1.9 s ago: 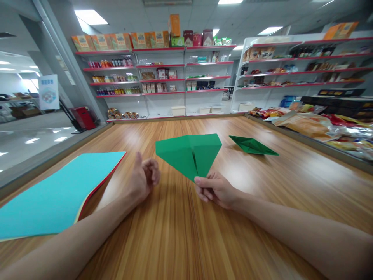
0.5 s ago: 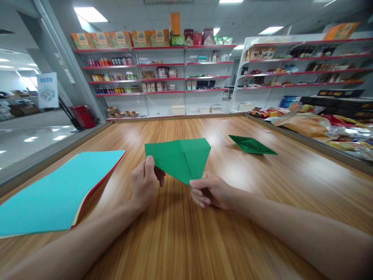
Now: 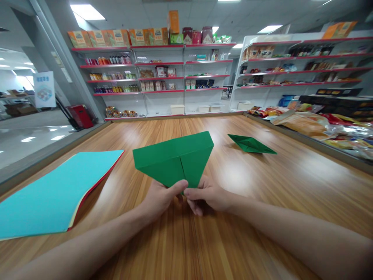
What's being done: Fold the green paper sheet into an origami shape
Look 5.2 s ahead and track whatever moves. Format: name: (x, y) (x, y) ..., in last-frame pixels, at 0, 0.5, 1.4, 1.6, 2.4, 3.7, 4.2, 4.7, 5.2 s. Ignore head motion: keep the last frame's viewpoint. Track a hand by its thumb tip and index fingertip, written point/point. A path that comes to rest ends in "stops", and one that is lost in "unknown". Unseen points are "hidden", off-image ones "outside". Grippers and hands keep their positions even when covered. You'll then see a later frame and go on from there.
green folded paper sheet: (180, 162) (177, 170) (177, 170) (182, 182) (185, 201) (190, 195) (190, 198) (193, 197) (194, 196)
left hand: (184, 176)/(184, 180) (180, 179)/(181, 168) (176, 175)/(176, 165) (178, 186)/(180, 172) (181, 203)/(188, 188) (189, 198)/(186, 177) (190, 201)/(186, 179) (195, 202)/(192, 180) (196, 205)/(193, 182)
right hand: (185, 191)/(195, 208) (189, 180)/(194, 191) (203, 165)/(197, 171) (202, 165)/(198, 176) (190, 196)/(190, 198) (193, 180)/(196, 175) (188, 188)/(183, 170) (190, 188)/(200, 159) (193, 188)/(202, 159)

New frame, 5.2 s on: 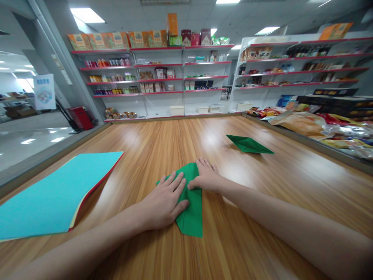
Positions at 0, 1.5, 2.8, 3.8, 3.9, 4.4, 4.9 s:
green folded paper sheet: (189, 195) (189, 202) (186, 204) (188, 186) (188, 187) (186, 186) (184, 184)
left hand: (190, 203)/(188, 181) (190, 215)/(188, 180) (191, 216)/(185, 177) (180, 193)/(188, 180) (181, 197)/(189, 183) (181, 195)/(184, 180) (169, 175)/(171, 172)
right hand: (188, 187)/(198, 159) (190, 196)/(186, 166) (185, 193)/(178, 176) (194, 177)/(192, 175) (194, 178)/(191, 176) (190, 183)/(186, 177) (192, 179)/(189, 176)

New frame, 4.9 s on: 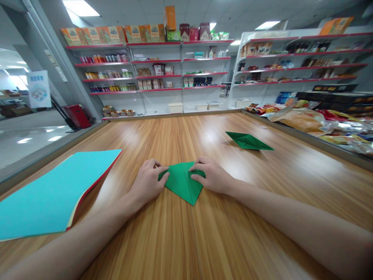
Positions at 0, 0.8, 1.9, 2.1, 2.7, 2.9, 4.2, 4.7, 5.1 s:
green folded paper sheet: (185, 181) (187, 164) (178, 170) (172, 172) (170, 182) (167, 185) (178, 175) (181, 180) (186, 179)
left hand: (168, 172)/(171, 168) (169, 173)/(172, 172) (167, 164)/(169, 167) (165, 161)/(169, 162) (168, 166)/(175, 171) (166, 167)/(177, 171) (173, 172)/(173, 160) (174, 170)/(167, 157) (185, 194)/(190, 186)
right hand: (193, 176)/(190, 172) (187, 183)/(186, 168) (197, 154)/(196, 167) (193, 165)/(196, 181) (195, 174)/(198, 188) (194, 175)/(194, 191) (185, 186)/(181, 159) (186, 187)/(187, 161) (188, 185)/(191, 167)

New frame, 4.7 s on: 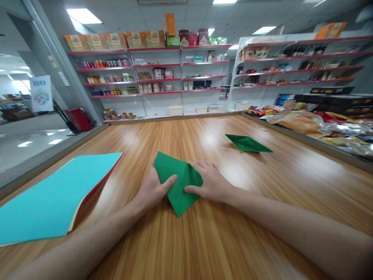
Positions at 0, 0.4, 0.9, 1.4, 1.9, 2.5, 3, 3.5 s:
green folded paper sheet: (181, 184) (185, 182) (189, 188) (190, 189) (196, 196) (190, 208) (190, 212) (188, 215)
left hand: (174, 174)/(168, 161) (185, 197)/(190, 189) (182, 199)/(191, 189) (183, 201)/(194, 190) (182, 203)/(194, 193) (186, 202)/(191, 173) (181, 203)/(177, 191) (169, 213)/(166, 198)
right hand: (186, 191)/(187, 165) (188, 189)/(191, 171) (194, 179)/(194, 173) (195, 180)/(194, 174) (196, 176)/(194, 179) (198, 202)/(185, 180) (201, 199)/(198, 189) (190, 202)/(197, 191)

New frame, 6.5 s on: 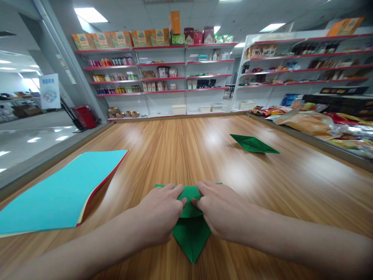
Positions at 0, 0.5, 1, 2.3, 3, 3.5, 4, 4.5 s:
green folded paper sheet: (191, 219) (195, 215) (191, 216) (192, 208) (191, 208) (191, 209) (194, 208) (190, 209)
left hand: (173, 220)/(187, 210) (168, 226)/(179, 221) (166, 216)/(166, 201) (168, 199)/(170, 186) (170, 198)/(169, 192) (169, 200)/(171, 195) (176, 211)/(179, 208) (172, 209)/(166, 208)
right hand: (205, 209)/(203, 213) (225, 218)/(225, 220) (210, 198)/(213, 196) (190, 201)/(198, 194) (190, 200)/(195, 194) (189, 201)/(194, 195) (190, 209)/(190, 203) (200, 205)/(198, 201)

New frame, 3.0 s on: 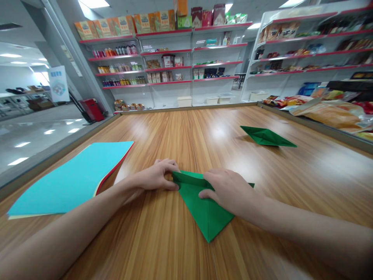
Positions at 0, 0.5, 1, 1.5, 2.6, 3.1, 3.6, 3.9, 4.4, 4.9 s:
green folded paper sheet: (204, 202) (205, 203) (208, 203) (204, 203) (201, 204) (192, 198) (194, 197) (197, 210) (198, 217) (204, 217)
left hand: (180, 190)/(178, 184) (179, 192)/(181, 187) (188, 205)/(191, 202) (183, 203)/(177, 201) (193, 200)/(197, 192) (186, 192)/(193, 195) (184, 209)/(198, 196) (195, 204)/(202, 199) (195, 209)/(195, 199) (203, 203)/(198, 199)
right hand: (202, 194)/(208, 187) (202, 194)/(207, 188) (204, 203)/(203, 197) (216, 200)/(212, 195) (229, 197)/(209, 193) (232, 221)/(210, 191) (252, 219)/(253, 205) (210, 201)/(213, 190) (206, 219)/(210, 197) (209, 198)/(211, 201)

